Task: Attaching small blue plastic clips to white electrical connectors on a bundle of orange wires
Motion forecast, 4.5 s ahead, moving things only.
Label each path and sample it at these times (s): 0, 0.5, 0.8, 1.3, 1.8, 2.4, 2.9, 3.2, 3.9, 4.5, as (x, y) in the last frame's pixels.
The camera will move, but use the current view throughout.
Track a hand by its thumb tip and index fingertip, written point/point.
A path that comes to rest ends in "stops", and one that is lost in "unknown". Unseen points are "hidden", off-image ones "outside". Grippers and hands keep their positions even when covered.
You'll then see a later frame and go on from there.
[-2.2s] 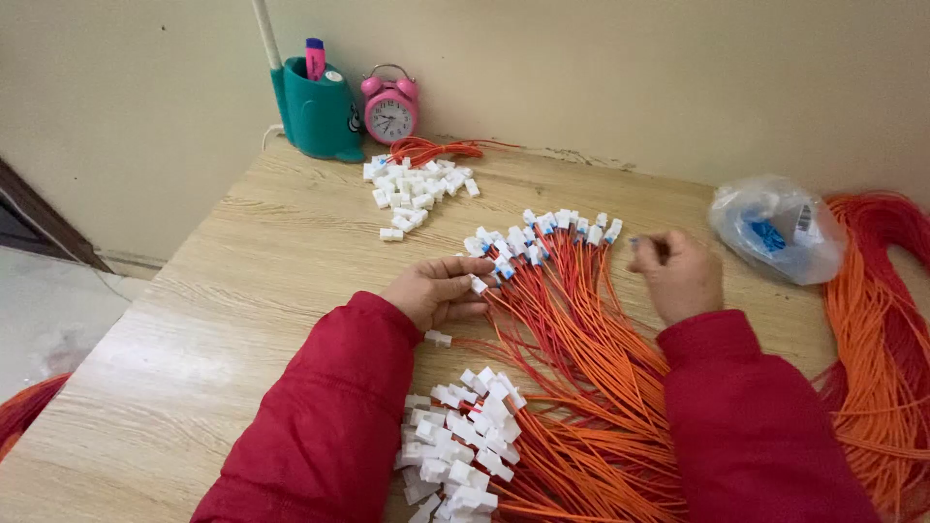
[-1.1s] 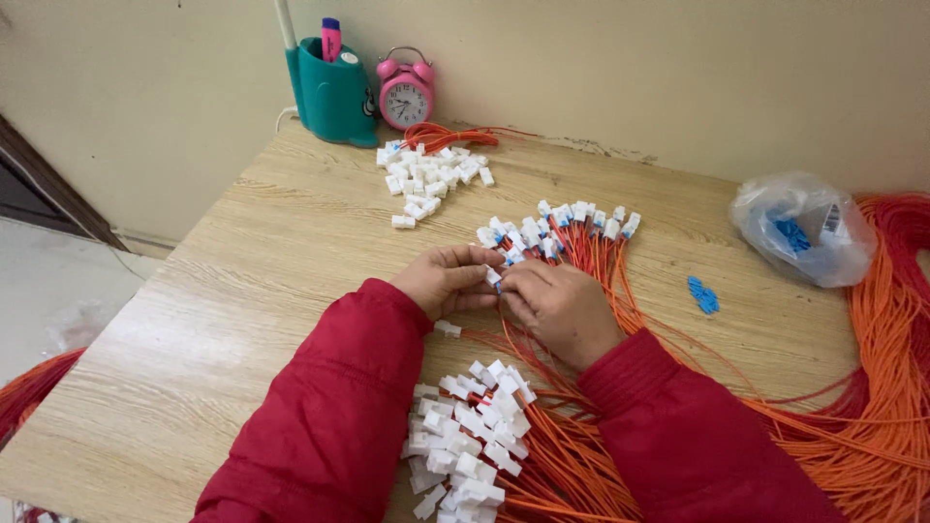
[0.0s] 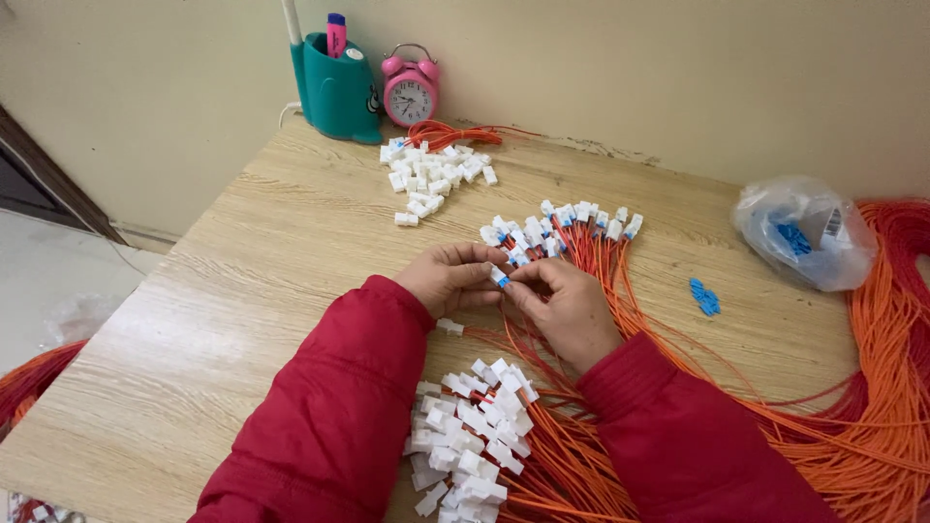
white wired connector: (450, 327) (450, 327) (450, 327) (450, 327) (477, 289) (499, 274) (500, 275) stops
small blue clip: hidden hidden hidden hidden hidden hidden hidden hidden (537, 282) (515, 292)
left hand: (491, 270)/(502, 258) (493, 271)/(504, 259) (493, 272)/(504, 260) (496, 267)/(503, 252) (485, 250)/(492, 254) (496, 272)/(501, 265) stops
right hand: (511, 287)/(510, 280) (513, 281)/(511, 278) (508, 280)/(511, 277) (478, 322)/(476, 311) (507, 312)/(516, 308) (649, 251)/(646, 233) (698, 280)/(700, 287) (716, 279)/(721, 292) (537, 292)/(531, 273) (510, 306)/(520, 289)

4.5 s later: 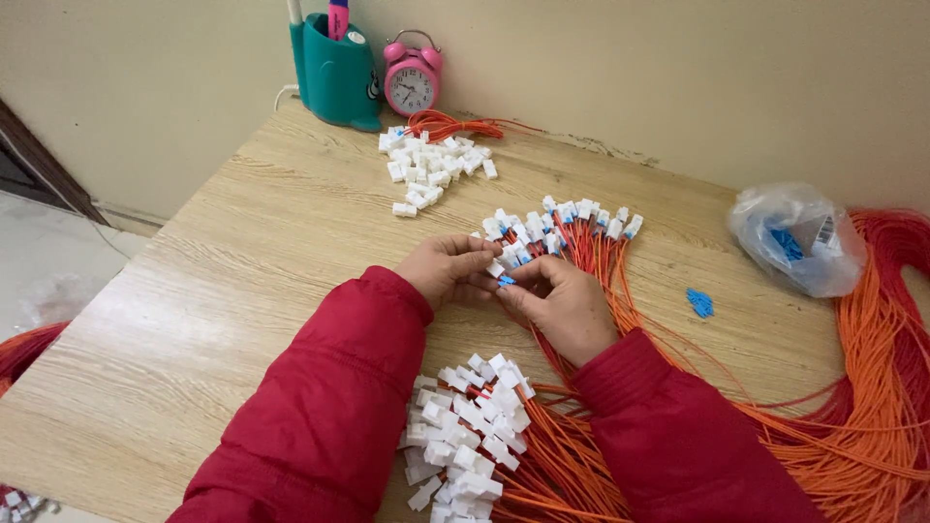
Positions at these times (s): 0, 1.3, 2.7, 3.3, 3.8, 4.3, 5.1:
bundle of orange wires with white connectors: (513, 440) (513, 440) (513, 440) (513, 440) (513, 440) (511, 460) (531, 371)
left hand: (492, 257)/(497, 252) (493, 259)/(496, 251) (493, 260)/(497, 253) (496, 266)/(500, 257) (487, 252)/(491, 235) (533, 301)/(542, 268) (598, 497)/(567, 396)
right hand: (500, 294)/(511, 277) (497, 284)/(511, 275) (511, 282)/(513, 270) (505, 277)/(511, 270) (528, 334)/(512, 334) (535, 381)/(535, 370) (523, 303)/(526, 296)

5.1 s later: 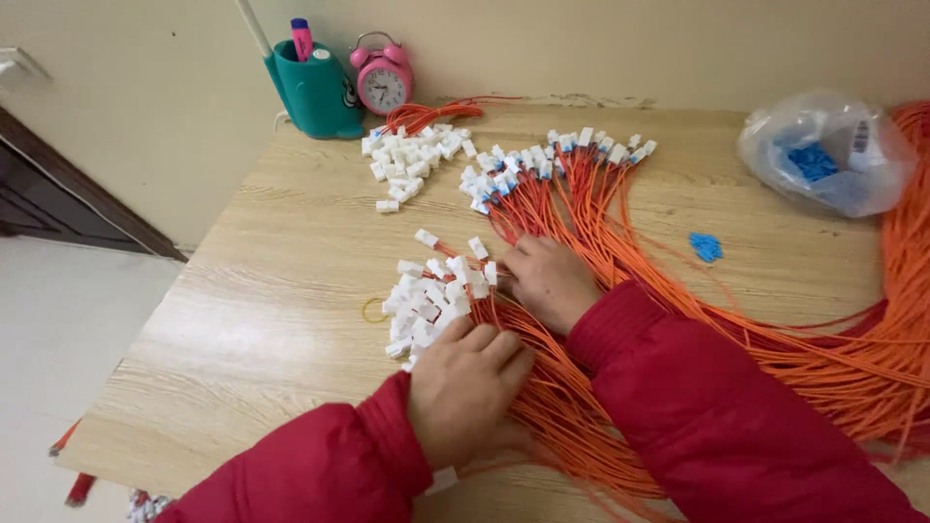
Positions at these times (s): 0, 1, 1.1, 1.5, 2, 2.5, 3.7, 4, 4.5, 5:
bundle of orange wires with white connectors: (501, 341) (497, 359) (493, 362) (485, 366) (477, 356) stops
left hand: (555, 454)/(522, 361) (472, 343)/(465, 323) (470, 348)/(461, 330) (471, 305)/(469, 291) (455, 224)/(461, 216) (490, 251)/(482, 235) (469, 233)/(486, 219) (469, 231)/(485, 219) (472, 228)/(484, 223) (467, 221)/(481, 219)
right hand: (498, 278)/(503, 270) (524, 248)/(520, 240) (519, 251)/(517, 245) (489, 272)/(510, 270) (485, 266)/(494, 272) (728, 223)/(726, 218) (711, 224)/(717, 222) (709, 236)/(716, 231) (700, 235)/(707, 252) (581, 194)/(576, 181)

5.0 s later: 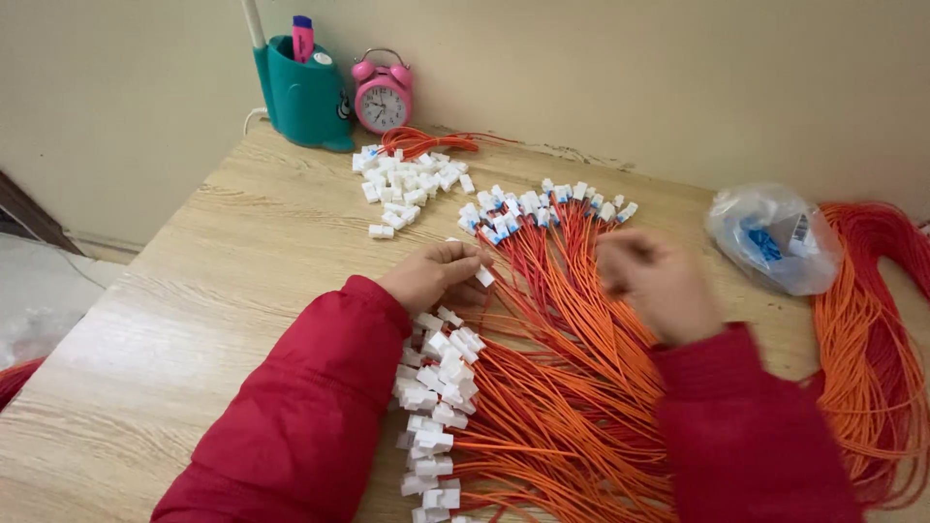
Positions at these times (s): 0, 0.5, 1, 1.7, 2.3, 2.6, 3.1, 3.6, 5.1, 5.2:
left hand: (476, 261)/(487, 260) (485, 259)/(492, 258) (486, 262)/(487, 260) (487, 261)/(490, 260) (485, 262)/(490, 261) (480, 261)/(486, 262) (482, 265)/(487, 264) (478, 254)/(485, 243) (446, 230)/(460, 229) (445, 231)/(459, 230)
right hand: (604, 254)/(598, 239) (483, 293)/(500, 277) (477, 299)/(500, 282) (476, 296)/(505, 282) (481, 300)/(492, 279) (494, 283)/(495, 271) (493, 279)/(496, 270) (478, 320)/(486, 315) (697, 298)/(699, 298) (678, 292)/(684, 296)

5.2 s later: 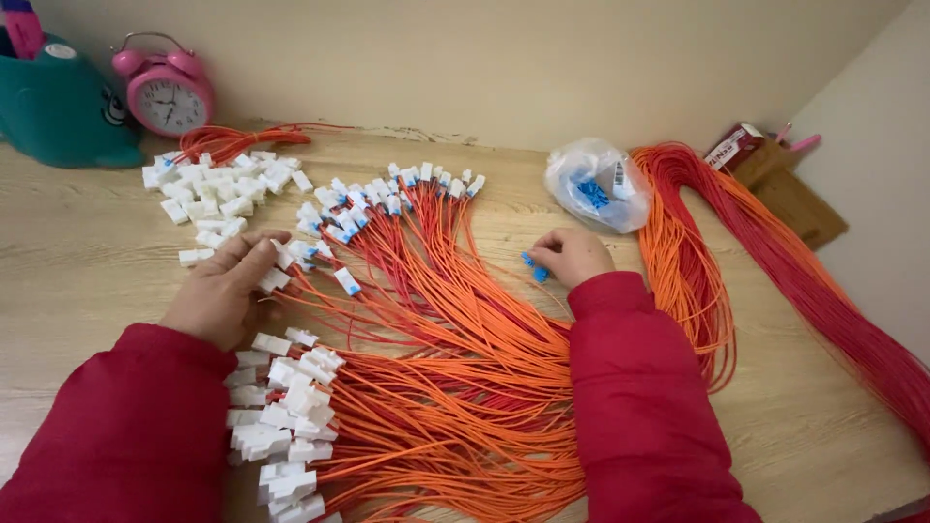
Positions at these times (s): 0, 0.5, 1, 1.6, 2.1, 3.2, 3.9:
white wired connector: (280, 256) (291, 252) (302, 249) (291, 256) stops
small blue clip: hidden hidden (422, 219) (294, 266) (302, 263) stops
left hand: (268, 242)/(289, 238) (268, 242)/(276, 237) (287, 245)/(295, 237) (280, 242)/(291, 249) (278, 245)/(288, 249) (277, 242)/(283, 244) (287, 244)/(292, 245)
right hand: (529, 253)/(536, 256) (534, 246)/(539, 254) (427, 223)/(422, 208) (299, 277)/(286, 266) (305, 276)/(304, 262) (294, 275)/(302, 259) (295, 262)/(302, 254)

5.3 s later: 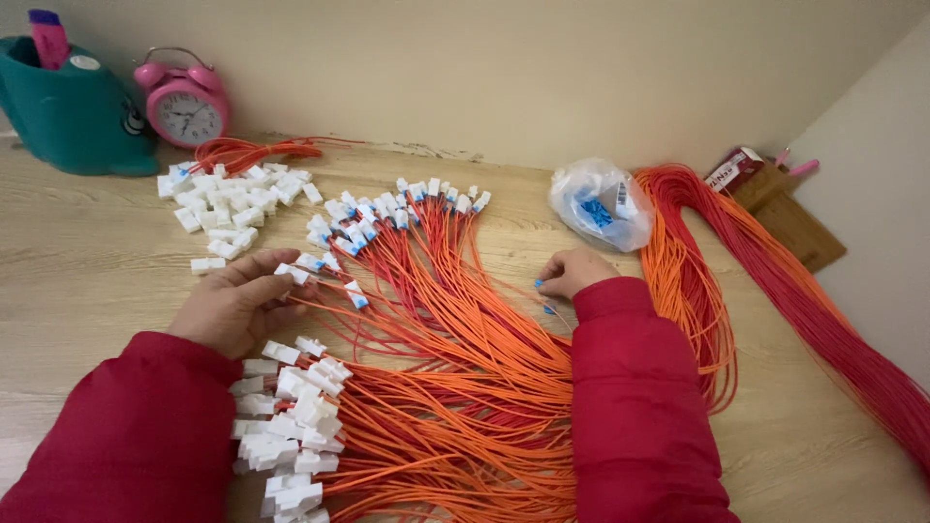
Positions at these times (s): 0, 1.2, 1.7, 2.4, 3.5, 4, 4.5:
small blue clip: (539, 282) (314, 277) (307, 279) (302, 277) (317, 265) hidden hidden
left hand: (290, 282)/(295, 256) (291, 275)/(294, 254) (292, 275)/(294, 256) (287, 272)/(291, 251) (285, 262)/(286, 235) (280, 258)/(283, 248) (271, 256)/(295, 246)
right hand: (540, 291)/(542, 280) (320, 287)/(323, 269) (316, 281)/(316, 267) (310, 278)/(303, 262) (322, 259)/(323, 250) (520, 265)/(513, 255) (551, 290)/(557, 293)

